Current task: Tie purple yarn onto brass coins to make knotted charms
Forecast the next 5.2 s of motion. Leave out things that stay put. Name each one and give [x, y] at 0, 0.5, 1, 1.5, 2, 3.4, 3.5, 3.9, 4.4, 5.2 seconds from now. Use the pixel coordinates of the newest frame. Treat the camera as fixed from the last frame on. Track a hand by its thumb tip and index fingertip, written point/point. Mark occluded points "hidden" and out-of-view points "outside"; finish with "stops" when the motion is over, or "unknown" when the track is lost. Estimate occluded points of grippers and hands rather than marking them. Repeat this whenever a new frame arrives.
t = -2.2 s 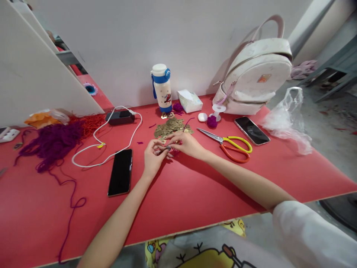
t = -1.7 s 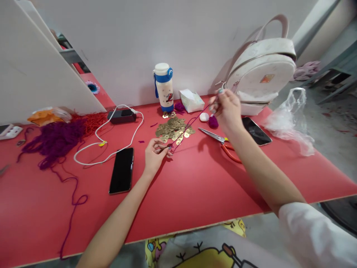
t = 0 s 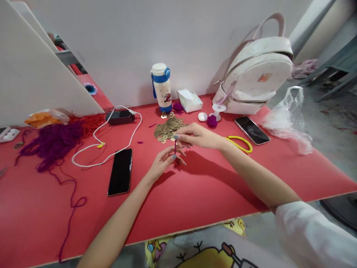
purple yarn strand: [175, 147] [176, 142] [179, 139] [194, 152] [215, 148] [214, 149] [214, 149] [214, 150] [191, 161] [217, 175]
strung bunch of brass coins: [175, 159] [174, 161] [170, 156] [179, 162] [180, 164] [181, 157] stops
left hand: [178, 155]/[182, 150] [180, 155]/[181, 164] [177, 155]/[174, 155] [164, 168]/[167, 169] [179, 169]/[179, 170] [181, 159]/[182, 153] [181, 159]/[183, 152] [182, 158]/[183, 153] [182, 159]/[184, 158] [182, 159]/[184, 158]
right hand: [175, 137]/[183, 148] [177, 127]/[186, 138] [185, 125]/[193, 136] [201, 151]/[198, 147] [186, 157]/[186, 158] [189, 159]/[188, 160] [188, 159]/[188, 160] [188, 157]/[188, 159] [194, 160]/[195, 162] [261, 195]/[261, 203]

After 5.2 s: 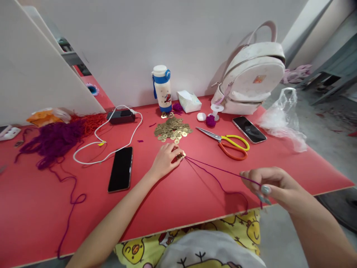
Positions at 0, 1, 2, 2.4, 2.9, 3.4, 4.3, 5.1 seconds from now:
purple yarn strand: [215, 169] [204, 170] [213, 175] stops
left hand: [181, 156]/[183, 155] [184, 158]/[185, 159] [183, 162]/[182, 154] [180, 158]/[181, 156] [181, 158]/[181, 150] [180, 158]/[180, 149] [180, 158]/[180, 149] [178, 160]/[176, 158]
right hand: [256, 185]/[257, 195] [189, 145]/[189, 149] [186, 152]/[185, 153] [184, 152]/[181, 154] [185, 151]/[182, 153] [184, 153]/[183, 155] [183, 155]/[178, 155] [186, 149]/[182, 150]

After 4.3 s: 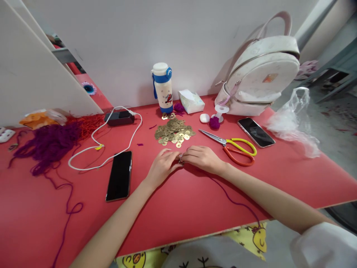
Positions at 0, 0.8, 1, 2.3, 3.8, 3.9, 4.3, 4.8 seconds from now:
purple yarn strand: [218, 184] [218, 184] [219, 184] [209, 180] [208, 196] [208, 196] [208, 194] [199, 175]
left hand: [183, 164]/[182, 155] [180, 166]/[178, 164] [179, 164]/[179, 165] [182, 168]/[188, 165] unknown
right hand: [186, 161]/[181, 161] [189, 155]/[185, 156] [189, 155]/[185, 156] [228, 212]/[230, 226] [196, 172]/[192, 173] [197, 172]/[192, 173] [193, 168]/[193, 159] [192, 161]/[193, 160]

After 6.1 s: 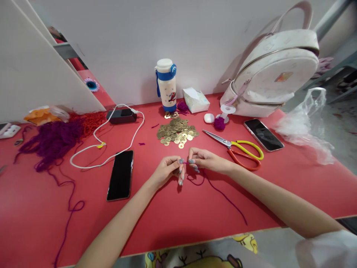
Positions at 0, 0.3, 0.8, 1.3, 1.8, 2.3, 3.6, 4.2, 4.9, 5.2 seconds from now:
purple yarn strand: [202, 179] [200, 178] [198, 182] [187, 174] [197, 182] [198, 185] [197, 159] [196, 158] [198, 151] [187, 160]
strung bunch of brass coins: [178, 168] [176, 168] [178, 168] [180, 169] [181, 171] [182, 172] [182, 173] [178, 167] [174, 162] [175, 164]
left hand: [184, 160]/[179, 170] [182, 159]/[178, 169] [183, 160]/[179, 170] [185, 161]/[181, 171] [192, 174]/[191, 180] [182, 165]/[183, 171] [183, 168]/[186, 172] [181, 161]/[182, 166] [176, 155]/[177, 159] [178, 157]/[179, 162]
right hand: [190, 161]/[192, 161] [194, 157]/[188, 158] [188, 166]/[185, 161] [189, 169]/[189, 171] [192, 164]/[193, 169] [186, 170]/[188, 173] [217, 125]/[217, 134] [207, 138]/[207, 124] [184, 173]/[178, 164] [182, 181]/[181, 181]

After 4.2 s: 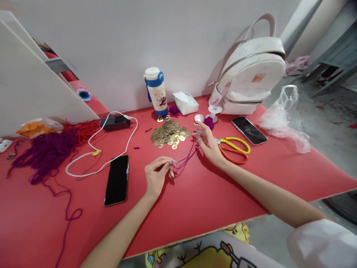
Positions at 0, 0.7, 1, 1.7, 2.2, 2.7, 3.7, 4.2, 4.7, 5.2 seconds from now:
purple yarn strand: [187, 158] [189, 151] [180, 160] [187, 162] [184, 161] [183, 171] [182, 172] [182, 170] [189, 156] [178, 161]
right hand: [197, 138]/[195, 125] [178, 172]/[172, 164] [175, 180]/[176, 181] [190, 147]/[186, 155] [187, 151]/[181, 155] [183, 156]/[181, 159] [181, 161]/[184, 161] [183, 163]/[181, 161] [205, 131]/[200, 129] [177, 168]/[177, 170]

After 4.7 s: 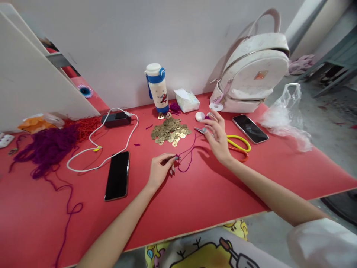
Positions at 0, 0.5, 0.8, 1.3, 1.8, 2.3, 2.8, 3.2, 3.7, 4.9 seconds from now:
purple yarn strand: [189, 153] [178, 157] [178, 157] [185, 157] [187, 157] [186, 158] [186, 158] [183, 161] [182, 163] [185, 163]
right hand: [206, 127]/[201, 125] [177, 165]/[177, 166] [179, 162]/[177, 164] [190, 143]/[189, 152] [193, 140]/[191, 148] [196, 137]/[195, 147] [196, 137]/[195, 148] [194, 147]/[196, 160] [198, 174]/[196, 177] [185, 154]/[186, 155]

